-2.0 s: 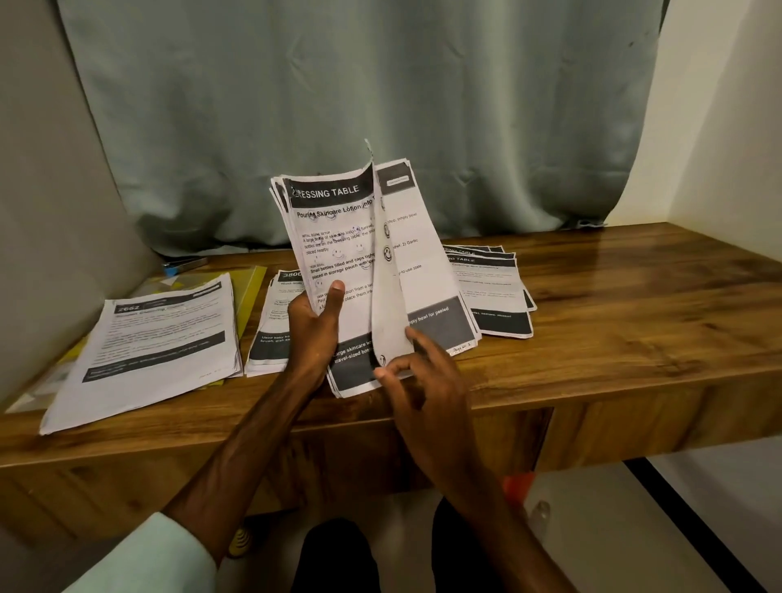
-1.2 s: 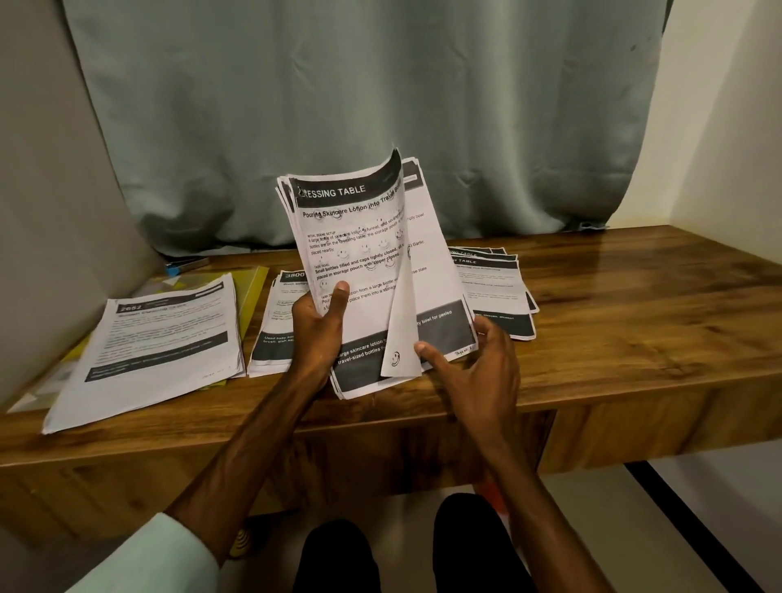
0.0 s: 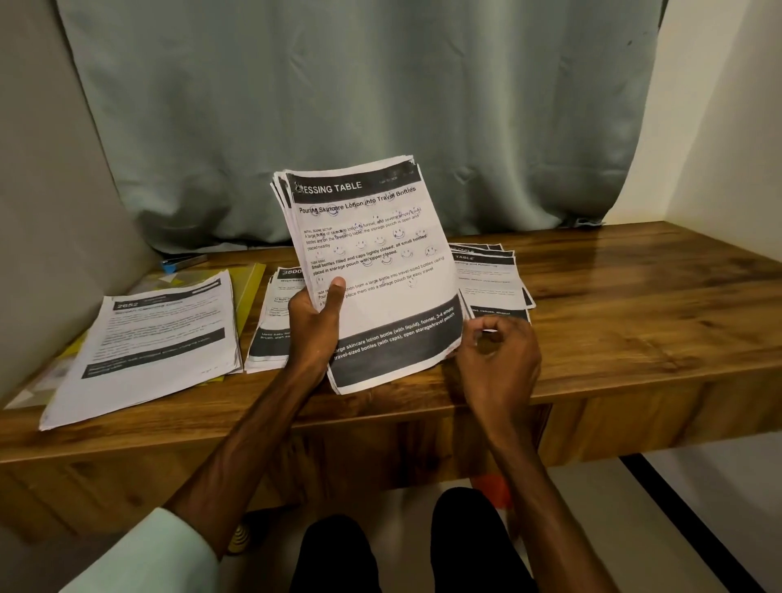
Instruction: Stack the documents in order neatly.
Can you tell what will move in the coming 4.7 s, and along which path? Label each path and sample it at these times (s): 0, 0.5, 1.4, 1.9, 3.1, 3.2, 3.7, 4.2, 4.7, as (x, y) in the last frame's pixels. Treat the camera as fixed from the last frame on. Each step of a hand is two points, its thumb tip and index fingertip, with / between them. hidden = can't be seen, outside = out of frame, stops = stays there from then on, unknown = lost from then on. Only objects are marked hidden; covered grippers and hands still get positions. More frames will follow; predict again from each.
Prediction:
right hand: (460, 323)/(466, 326) (440, 327)/(448, 317) (460, 331)/(462, 318) (466, 314)/(468, 311) (439, 339)/(474, 307) (454, 337)/(475, 309) (430, 328)/(438, 323) (399, 341)/(405, 345) (412, 323)/(471, 305)

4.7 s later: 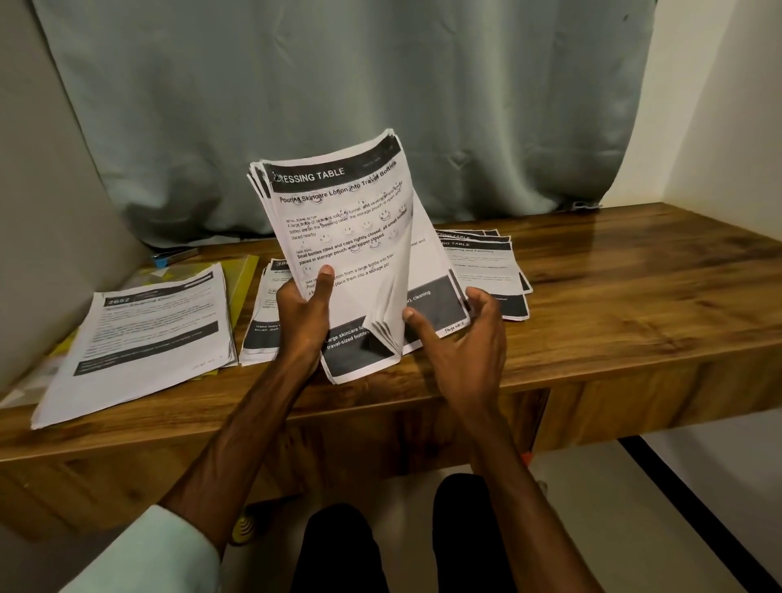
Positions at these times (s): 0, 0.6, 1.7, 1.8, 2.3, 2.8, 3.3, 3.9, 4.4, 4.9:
doodled Dressing Table paper stack: (356, 256) (355, 255) (358, 253) (358, 254) (356, 255) (358, 252) (419, 170) (433, 227) stops
left hand: (328, 270)/(321, 260) (329, 269)/(324, 260) (329, 268)/(324, 259) (330, 268)/(325, 259) (329, 267)/(325, 259) (326, 265)/(321, 257) (377, 200)/(378, 192) (379, 94)/(384, 126) (353, 81)/(369, 127) (342, 76)/(359, 132)
right hand: (407, 310)/(466, 290) (406, 317)/(428, 295) (423, 322)/(432, 303) (424, 323)/(435, 301) (363, 342)/(449, 282) (422, 324)/(495, 273) (466, 216)/(471, 201) (486, 135)/(488, 140) (516, 75)/(494, 118) (468, 184)/(482, 152)

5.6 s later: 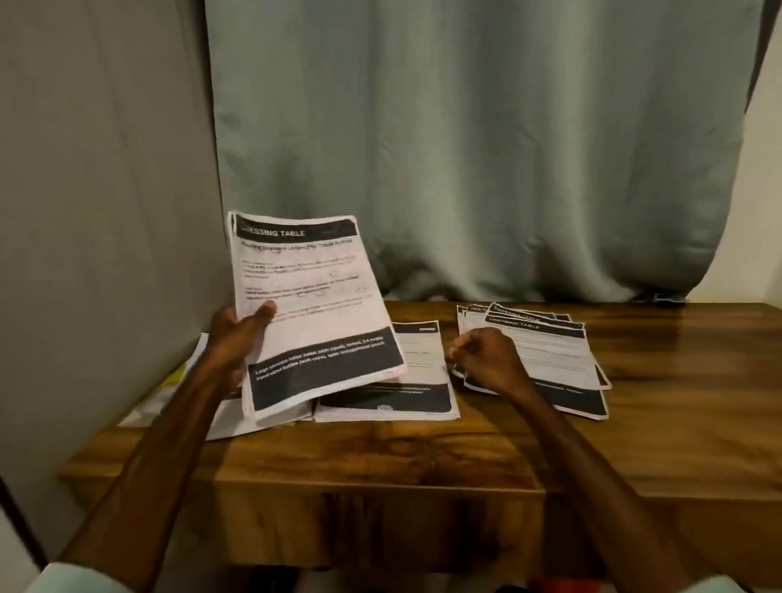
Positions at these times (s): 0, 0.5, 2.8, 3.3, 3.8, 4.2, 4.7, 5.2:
doodled Dressing Table paper stack: (312, 308) (344, 332) (324, 317) (361, 340) (375, 362) (363, 358) (376, 356) (354, 358)
fanned Dressing Table paper stack: (544, 359) (538, 353) (658, 371) stops
3800 Kitchen papers: (403, 377) (403, 377) hidden (448, 356) (470, 356) (479, 354) (516, 338) (549, 268)
left hand: (276, 306)/(275, 304) (306, 324)/(306, 321) (292, 315)/(291, 307) (330, 329)/(322, 329) (347, 352)/(325, 341) (333, 349)/(312, 336) (345, 347)/(333, 339) (399, 303)/(389, 312)

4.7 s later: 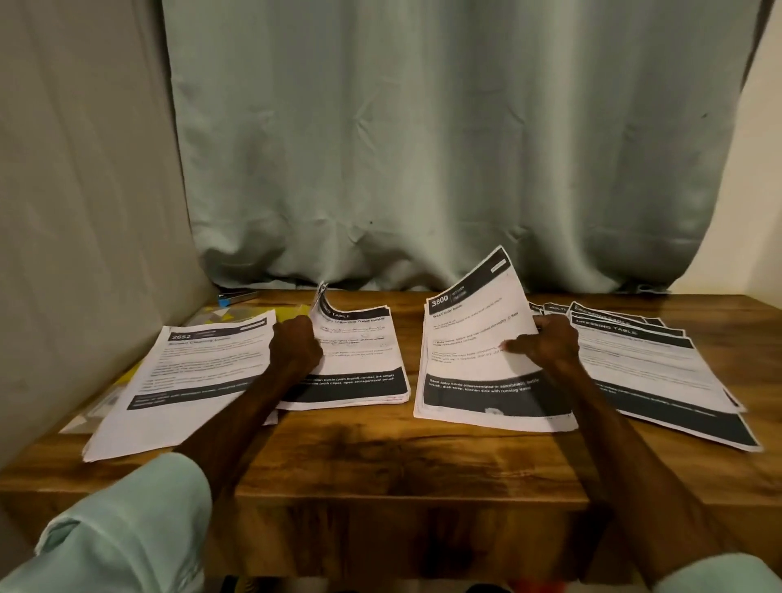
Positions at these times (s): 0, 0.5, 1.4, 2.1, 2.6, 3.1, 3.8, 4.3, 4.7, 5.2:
doodled Dressing Table paper stack: (348, 352) (331, 347) stops
3800 Kitchen papers: (486, 348) (487, 303) (435, 364) (423, 358) (437, 348) (412, 339) (414, 356) (412, 351) (417, 354) (420, 362)
mostly white sheet, page 2: hidden hidden hidden hidden hidden (505, 359) (518, 393) (523, 393) (518, 370) (510, 405)
left hand: (316, 341)/(304, 333) (372, 297)/(362, 305) (396, 320)/(397, 316) (384, 317)/(384, 311) (375, 304)/(373, 304) (349, 304)/(350, 298) (361, 313)/(360, 311) (361, 311)/(361, 310) (367, 310)/(364, 308) (371, 306)/(365, 301)
right hand: (501, 341)/(519, 326) (513, 305)/(518, 293) (457, 328)/(458, 315) (462, 325)/(454, 316) (469, 317)/(470, 303) (491, 293)/(483, 293) (493, 328)/(492, 321) (495, 318)/(506, 323) (503, 298)/(509, 304) (484, 297)/(476, 295)

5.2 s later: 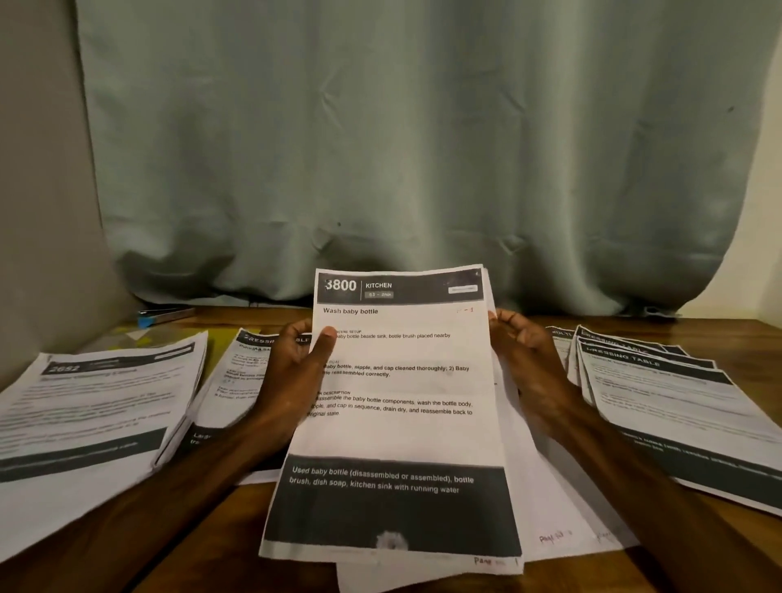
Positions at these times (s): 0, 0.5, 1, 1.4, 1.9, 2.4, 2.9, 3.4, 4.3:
3800 Kitchen papers: (398, 406) (373, 393) (376, 403) (382, 400) (383, 379) (378, 391) (378, 398) (378, 399) (379, 379)
mostly white sheet, page 2: (525, 471) (494, 480) (503, 493) (503, 494) (519, 481) (506, 495) (508, 499) (508, 503) (516, 499)
mostly white sheet, page 3: (580, 495) (539, 469) (541, 462) (526, 383) (518, 415) hidden hidden hidden hidden
dark-banded sheet, page 4: hidden hidden hidden (581, 512) (581, 512) (581, 512) (538, 444) (538, 432) (512, 413)
left hand: (332, 328)/(325, 320) (314, 323)/(317, 320) (320, 330)/(324, 325) (325, 323)/(328, 318) (309, 315)/(318, 312) (312, 318)/(322, 319) (314, 319)/(323, 319) (316, 321)/(326, 320) (303, 311)/(314, 308)
right hand: (484, 318)/(473, 314) (492, 379)/(509, 390) (495, 375)/(513, 376) (523, 304)/(525, 304) (467, 322)/(462, 317) (521, 311)/(507, 339) (492, 387)/(505, 381) (508, 360)/(513, 363) (473, 327)/(468, 322)

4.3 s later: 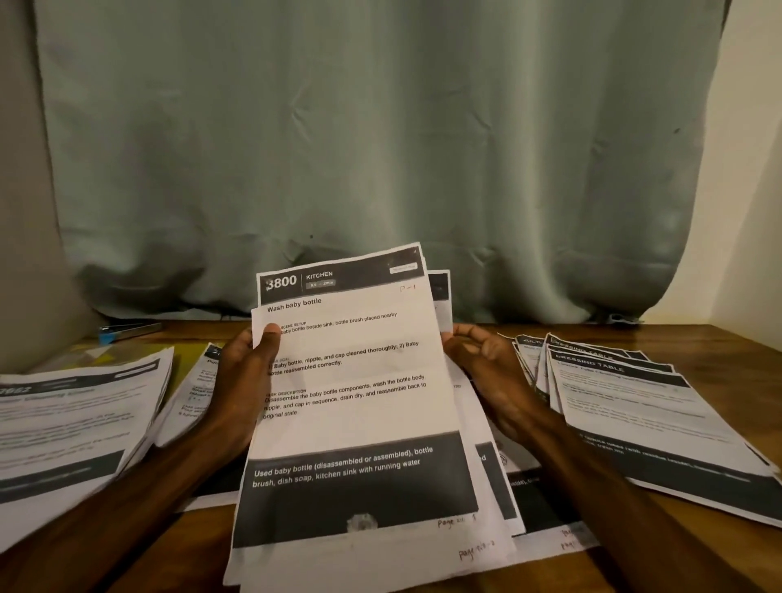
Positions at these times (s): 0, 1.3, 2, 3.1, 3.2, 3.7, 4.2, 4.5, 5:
mostly white sheet, page 2: (486, 507) (469, 512) (471, 516) (484, 513) (480, 520) (472, 513) (472, 514) (470, 515) (478, 549)
sheet with round doodles, page 5: (532, 489) (495, 448) (480, 375) (495, 458) (490, 478) (481, 483) (484, 491) (483, 494) (496, 526)
dark-banded sheet, page 6: hidden hidden (544, 499) (544, 499) (544, 499) (512, 471) (514, 470) (510, 453) (495, 410)
right hand: (443, 337)/(439, 332) (454, 400)/(472, 400) (487, 315)/(481, 311) (433, 343)/(420, 348) (448, 329)/(429, 352) (458, 397)/(483, 398) (456, 398)/(480, 404) (452, 378)/(460, 379) (456, 326)/(455, 314)

